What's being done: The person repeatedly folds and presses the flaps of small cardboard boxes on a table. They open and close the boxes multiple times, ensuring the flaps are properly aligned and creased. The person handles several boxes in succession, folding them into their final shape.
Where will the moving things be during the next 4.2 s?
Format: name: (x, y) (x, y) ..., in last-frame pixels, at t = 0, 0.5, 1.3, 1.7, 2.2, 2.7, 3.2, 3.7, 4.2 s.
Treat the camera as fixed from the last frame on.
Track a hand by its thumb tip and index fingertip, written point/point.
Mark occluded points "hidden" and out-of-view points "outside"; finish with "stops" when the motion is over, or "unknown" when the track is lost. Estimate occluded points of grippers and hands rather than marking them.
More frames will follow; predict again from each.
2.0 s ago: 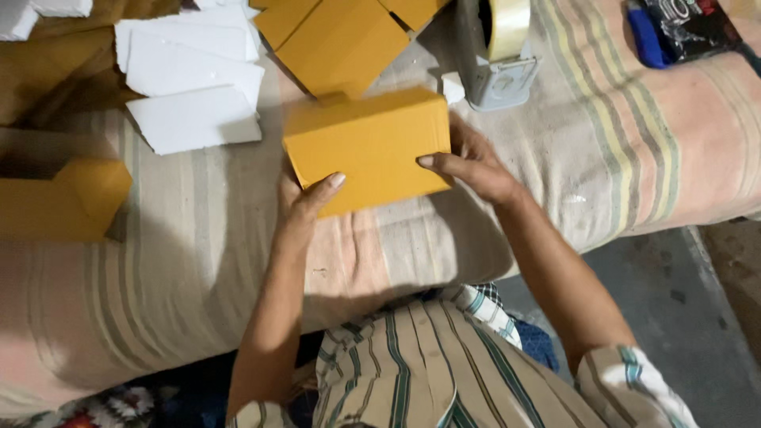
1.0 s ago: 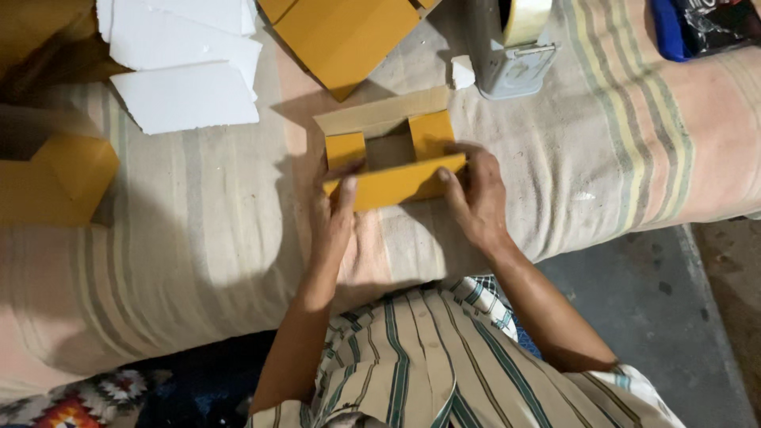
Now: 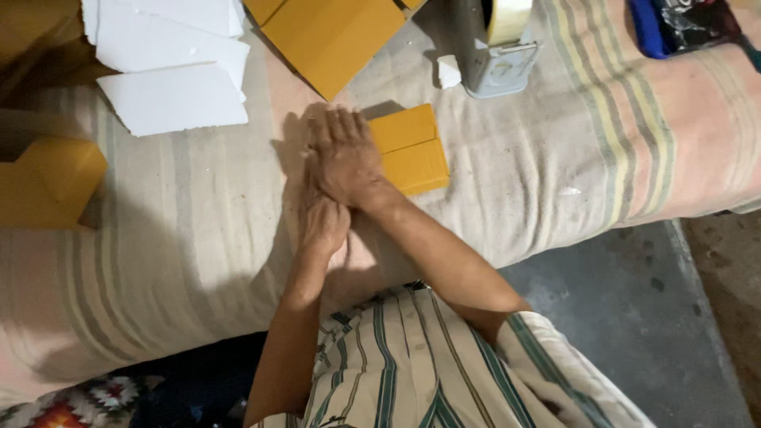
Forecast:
left hand: (344, 189)/(330, 156) (401, 136)/(386, 117) (346, 129)/(332, 131) (351, 151)/(329, 128) (361, 140)/(339, 130) (354, 140)/(343, 127) (350, 134)/(340, 125) (337, 142)/(331, 127) (331, 130)/(319, 134)
right hand: (311, 150)/(322, 115) (407, 126)/(422, 107) (401, 112)/(419, 109) (408, 138)/(423, 103) (386, 132)/(418, 105) (387, 133)/(418, 113) (388, 121)/(414, 110) (376, 128)/(399, 103) (377, 116)/(392, 114)

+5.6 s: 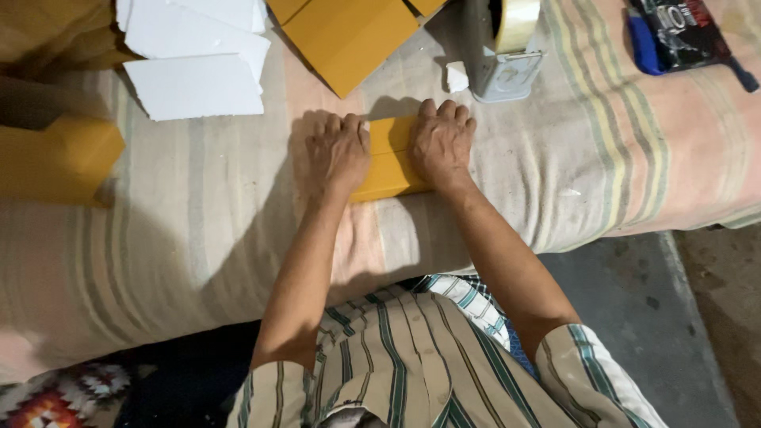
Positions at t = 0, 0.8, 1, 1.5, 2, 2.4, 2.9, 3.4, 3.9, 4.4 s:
left hand: (369, 130)/(361, 122) (371, 122)/(369, 120) (368, 117)/(360, 120) (387, 202)/(384, 142) (379, 197)/(371, 139) (369, 181)/(346, 138) (377, 131)/(362, 112) (363, 114)/(358, 123) (366, 113)/(357, 118) (362, 115)/(355, 115)
right hand: (421, 125)/(427, 117) (379, 118)/(387, 117) (399, 118)/(413, 115) (398, 202)/(399, 126) (405, 181)/(406, 132) (415, 175)/(425, 128) (394, 140)/(407, 107) (395, 110)/(408, 118) (394, 113)/(410, 111) (381, 116)/(391, 117)

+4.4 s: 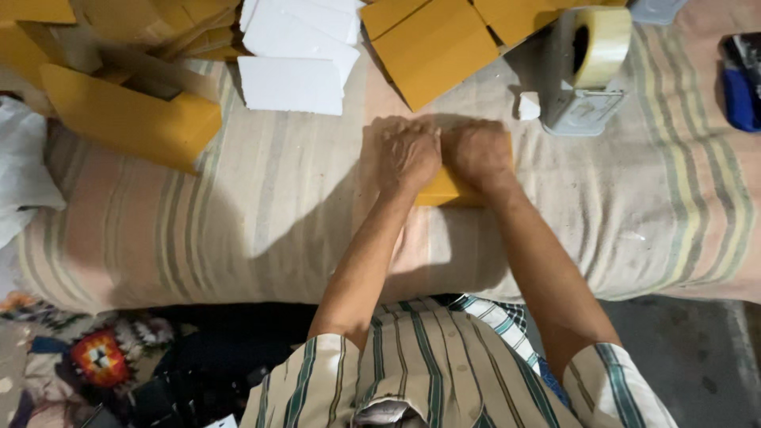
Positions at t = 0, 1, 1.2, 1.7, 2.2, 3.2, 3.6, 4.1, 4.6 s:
left hand: (432, 131)/(426, 131) (426, 192)/(416, 153) (411, 162)/(395, 144) (450, 155)/(410, 144) (423, 163)/(401, 146) (428, 151)/(407, 128) (424, 150)/(411, 138) stops
right hand: (450, 135)/(459, 138) (473, 204)/(486, 146) (487, 180)/(494, 151) (474, 163)/(535, 130) (469, 155)/(527, 125) (441, 150)/(480, 122) (467, 153)/(481, 141) (470, 149)/(484, 140) (460, 147)/(483, 140)

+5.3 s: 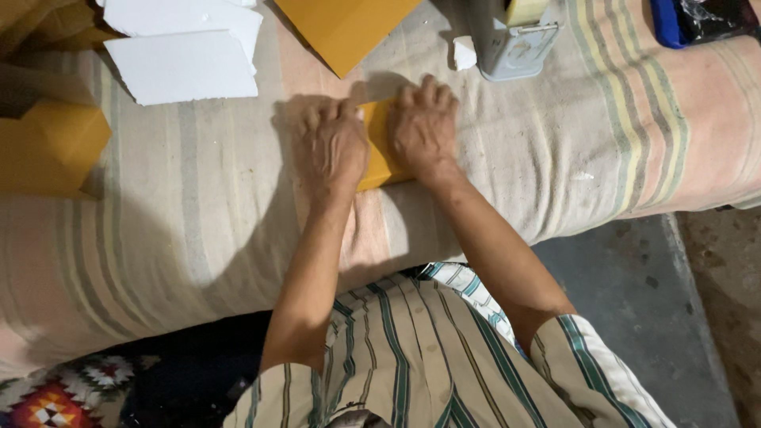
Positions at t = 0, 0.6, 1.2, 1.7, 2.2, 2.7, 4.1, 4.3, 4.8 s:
small yellow cardboard box: (344, 21) (344, 21) (344, 21) (344, 21) (344, 21) outside (388, 95) (406, 86) (418, 100)
left hand: (357, 118)/(350, 107) (360, 130)/(341, 98) (342, 166)/(323, 128) (316, 142)/(296, 124) unknown
right hand: (392, 109)/(404, 95) (382, 129)/(409, 82) (419, 175)/(417, 116) (470, 156)/(470, 108) (448, 161)/(447, 125) (439, 169)/(444, 135) (486, 92)/(471, 56) (479, 115)/(504, 49) (456, 102)/(499, 40)

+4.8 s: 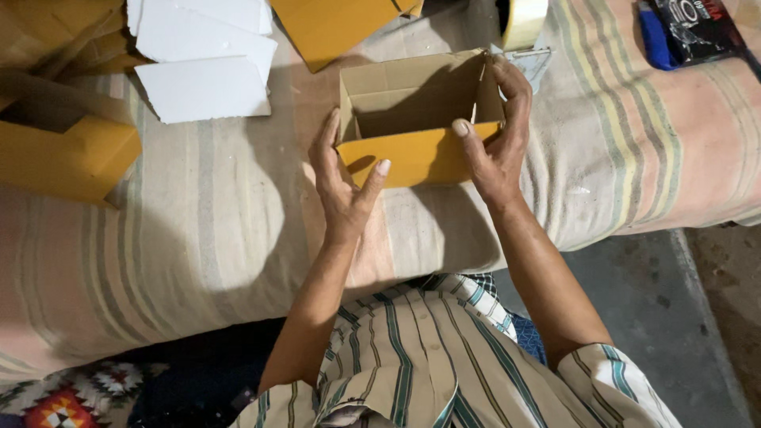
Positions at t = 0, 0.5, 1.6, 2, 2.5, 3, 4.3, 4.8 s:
small yellow cardboard box: (419, 122) (413, 130) (420, 142) (427, 143) (424, 145) (423, 145) (410, 113) (410, 105)
left hand: (384, 162)/(334, 117) (376, 163)/(377, 141) (374, 151)/(368, 116) (377, 162)/(365, 120) (420, 111)/(411, 92) (413, 107)/(393, 103) (391, 103)/(385, 104) (394, 101)/(390, 99)
right hand: (454, 124)/(493, 69) (468, 140)/(476, 95) (434, 133)/(451, 104) (370, 133)/(390, 91) (433, 116)/(447, 82) (421, 104)/(448, 99) (402, 103)/(414, 94) (406, 105)/(419, 93)

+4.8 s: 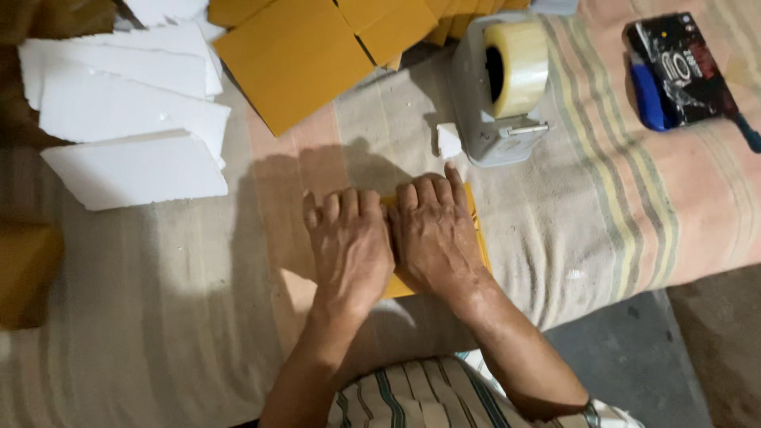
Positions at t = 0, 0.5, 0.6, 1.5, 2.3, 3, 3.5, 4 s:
small yellow cardboard box: (402, 244) (404, 245) (402, 244) (402, 251) (402, 257) (403, 230) (391, 212) (402, 276)
left hand: (378, 210)/(372, 205) (374, 219)/(357, 187) (377, 219)/(367, 187) (391, 259)/(380, 212) (392, 281)/(384, 232) (360, 241)/(346, 212) (330, 247)/(278, 209) (363, 333)/(346, 274)
right hand: (392, 213)/(406, 195) (404, 209)/(422, 173) (393, 213)/(407, 178) (411, 246)/(426, 195) (392, 299)/(405, 231) (445, 232)/(471, 172) (467, 254)/(478, 216) (483, 299)/(480, 249)

